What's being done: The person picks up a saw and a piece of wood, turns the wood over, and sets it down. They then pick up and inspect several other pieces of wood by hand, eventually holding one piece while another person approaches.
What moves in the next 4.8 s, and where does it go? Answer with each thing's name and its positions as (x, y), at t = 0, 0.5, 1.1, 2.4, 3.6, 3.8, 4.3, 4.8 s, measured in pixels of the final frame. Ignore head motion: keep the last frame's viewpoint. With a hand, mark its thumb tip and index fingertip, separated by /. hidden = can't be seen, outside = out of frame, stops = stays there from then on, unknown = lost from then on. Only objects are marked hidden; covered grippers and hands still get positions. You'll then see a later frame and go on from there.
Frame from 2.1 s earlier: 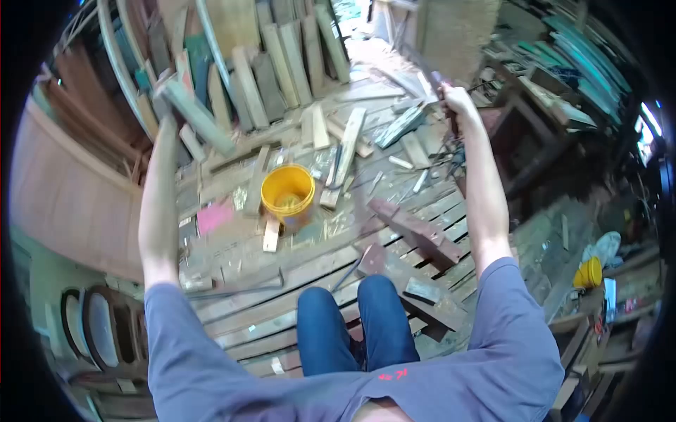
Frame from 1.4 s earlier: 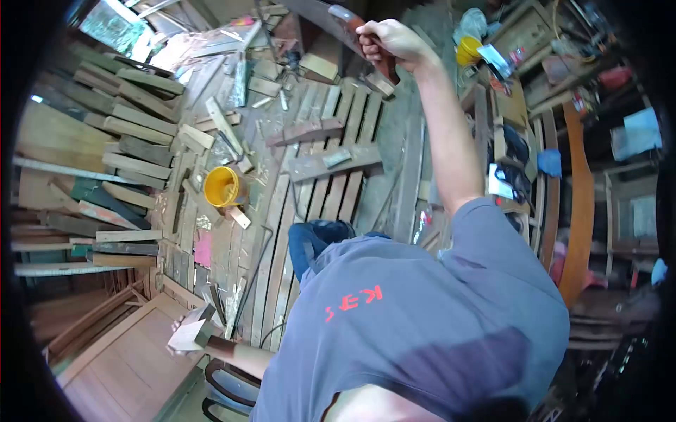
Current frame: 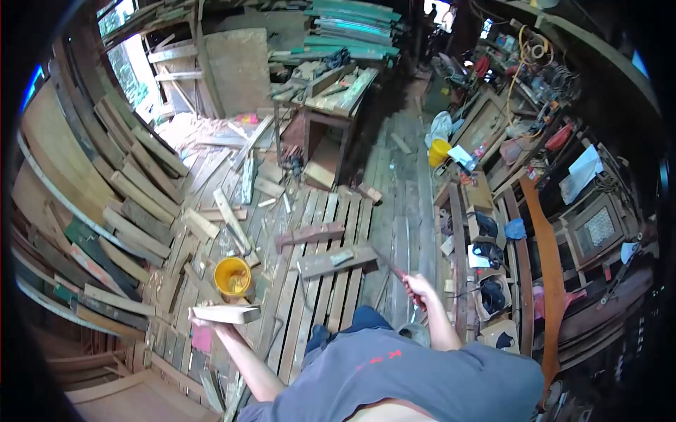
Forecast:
hand saw with red handle: (399, 274) (356, 256) (297, 242) (280, 263) stops
short thick wood block: (226, 313) (234, 324) (288, 345) (312, 337) (282, 319) (278, 328) (274, 364) (283, 386)
left hand: (189, 309)/(204, 303) (211, 323)/(221, 311) (257, 345)/(269, 336) (284, 341)/(295, 333) (267, 347)/(270, 342) (269, 348)/(265, 348) (256, 383)/(252, 378) (269, 406)/(266, 403)
right hand: (404, 279)/(406, 285) (357, 259)/(366, 264) (323, 263)/(328, 261) (317, 285)/(318, 282) (272, 305)/(272, 302) (268, 315)/(270, 312) (262, 336)/(260, 336) (263, 361)/(262, 361)

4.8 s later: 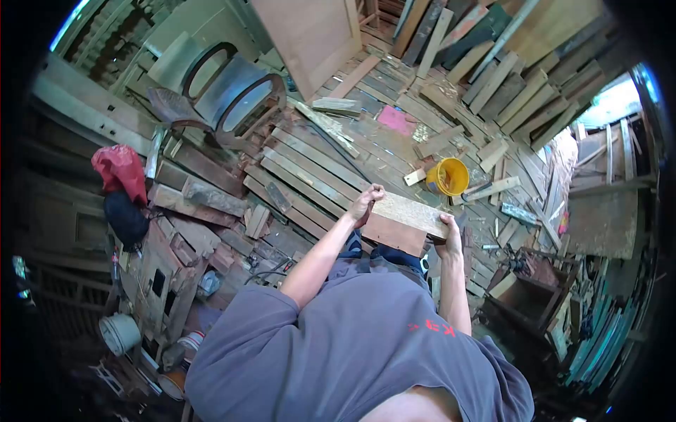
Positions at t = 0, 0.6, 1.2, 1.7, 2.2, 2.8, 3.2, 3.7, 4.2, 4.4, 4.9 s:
short thick wood block: (405, 222) (352, 206) (383, 200) (420, 172) (443, 147) (445, 142) (420, 115) (347, 106) (331, 101) (339, 91) (408, 60)
left hand: (381, 193)/(383, 190) (325, 189)/(325, 189) (357, 176)/(358, 176) (377, 167)/(379, 173) (421, 154)/(422, 165) (424, 141)/(424, 151) (395, 109)/(409, 117) (325, 111)/(344, 107) (305, 107)/(320, 104) (314, 95)/(328, 96) (350, 72)/(343, 75)
right hand: (442, 217)/(438, 214) (385, 186)/(380, 187) (417, 184)/(413, 185) (450, 168)/(447, 167) (467, 148)/(460, 145) (469, 147)/(460, 144) (441, 127)/(442, 121) (374, 110)/(372, 104) (353, 101)/(355, 100) (356, 90)/(363, 94) (414, 63)/(416, 69)

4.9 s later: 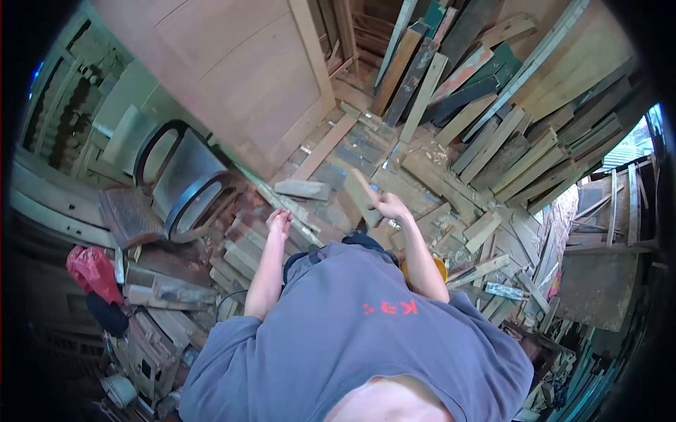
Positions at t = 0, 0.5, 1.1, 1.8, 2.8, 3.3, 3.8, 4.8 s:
short thick wood block: (363, 196) (460, 210) (419, 251) (411, 251) (430, 214) (442, 157) (420, 160) (415, 145)
long thin pinkish plank: (324, 148) (324, 148) (324, 148) (324, 148) (324, 148) (324, 148) (324, 148) (335, 139)
left hand: (288, 208)/(282, 206) (337, 157)/(327, 153) (350, 147)/(346, 143) (366, 134)/(363, 126) (353, 109)/(351, 107) (348, 111)/(346, 112) (332, 135)/(323, 130) (335, 137)/(331, 134)
right hand: (371, 207)/(375, 208) (459, 216)/(455, 217) (430, 251)/(421, 250) (415, 255)/(408, 253) (430, 210)/(426, 215) (442, 161)/(440, 166) (429, 169)/(427, 171) (427, 142)/(429, 142)

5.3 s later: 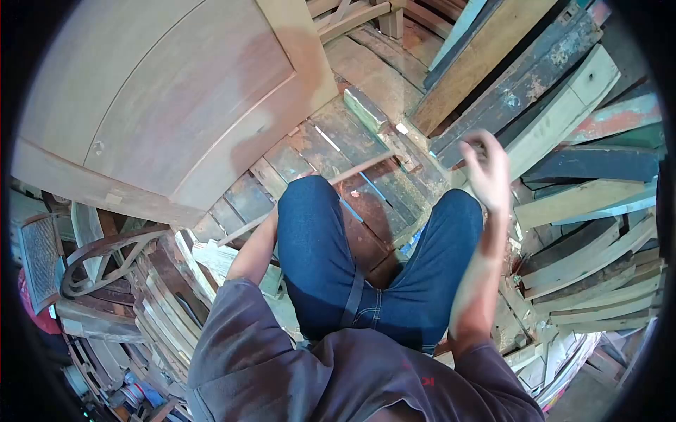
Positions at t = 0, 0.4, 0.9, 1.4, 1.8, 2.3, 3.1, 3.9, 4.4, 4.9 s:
long thin pinkish plank: (336, 178) (330, 185) (329, 178) (330, 177) (331, 178) (349, 157) (395, 126) (402, 130) (395, 128) (327, 157)
left hand: (320, 188)/(318, 183) (324, 196)/(320, 188) (322, 188)/(316, 181) (320, 188)/(313, 182) (319, 188)/(311, 183) (327, 168)/(315, 165) (379, 134)/(372, 124) (389, 147)/(368, 120) (382, 150)/(364, 128) (333, 165)/(324, 150)
right hand: (465, 146)/(468, 144) (406, 149)/(411, 147) (413, 147)/(415, 145) (415, 146)/(416, 147) (412, 148)/(415, 148) (420, 143)/(430, 136) (452, 111)/(443, 124) (456, 114)/(445, 119) (449, 108)/(441, 120) (402, 125)/(398, 133)

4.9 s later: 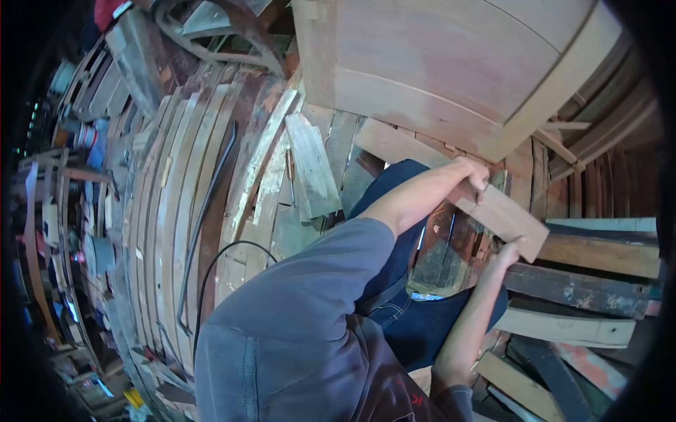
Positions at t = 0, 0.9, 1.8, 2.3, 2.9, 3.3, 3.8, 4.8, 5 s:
long thin pinkish plank: (465, 193) (436, 224) (368, 254) (368, 254) (368, 254) (368, 254) hidden hidden hidden
left hand: (476, 206)/(475, 189) (454, 123)/(444, 112) (126, 385)/(140, 383) (144, 394)/(155, 390) (97, 364)/(100, 362) (100, 362)/(108, 358) (67, 326)/(72, 322) (101, 269)/(105, 270) (103, 267)/(107, 269)
right hand: (526, 236)/(513, 235) (477, 247)/(467, 247) (634, 153)/(625, 183) unknown

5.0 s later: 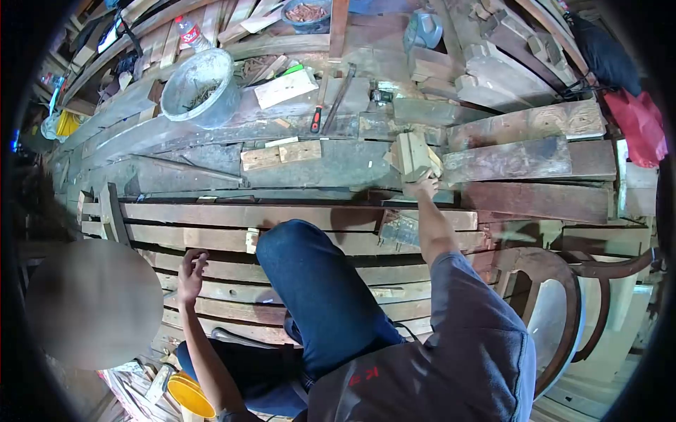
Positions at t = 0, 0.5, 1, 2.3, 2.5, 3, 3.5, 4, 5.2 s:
short wide pale board: (414, 156) (404, 147) (225, 157) (200, 241) (196, 242) (178, 228) (212, 230) (230, 253) (213, 247)
left hand: (204, 256)/(204, 254) (199, 248)/(201, 244) (164, 258)/(167, 208) (170, 236)/(183, 228) (171, 241)/(181, 233) (157, 246)/(156, 241) (176, 271)/(169, 269) (175, 263)/(171, 261) (177, 266)/(173, 262)
right hand: (402, 185)/(432, 168) (421, 160)/(408, 158) (305, 221)/(260, 168) (199, 209)/(200, 210) (193, 221)/(198, 220) (201, 199)/(203, 192) (207, 217)/(211, 199) (209, 252)/(207, 225) (197, 248)/(195, 228)

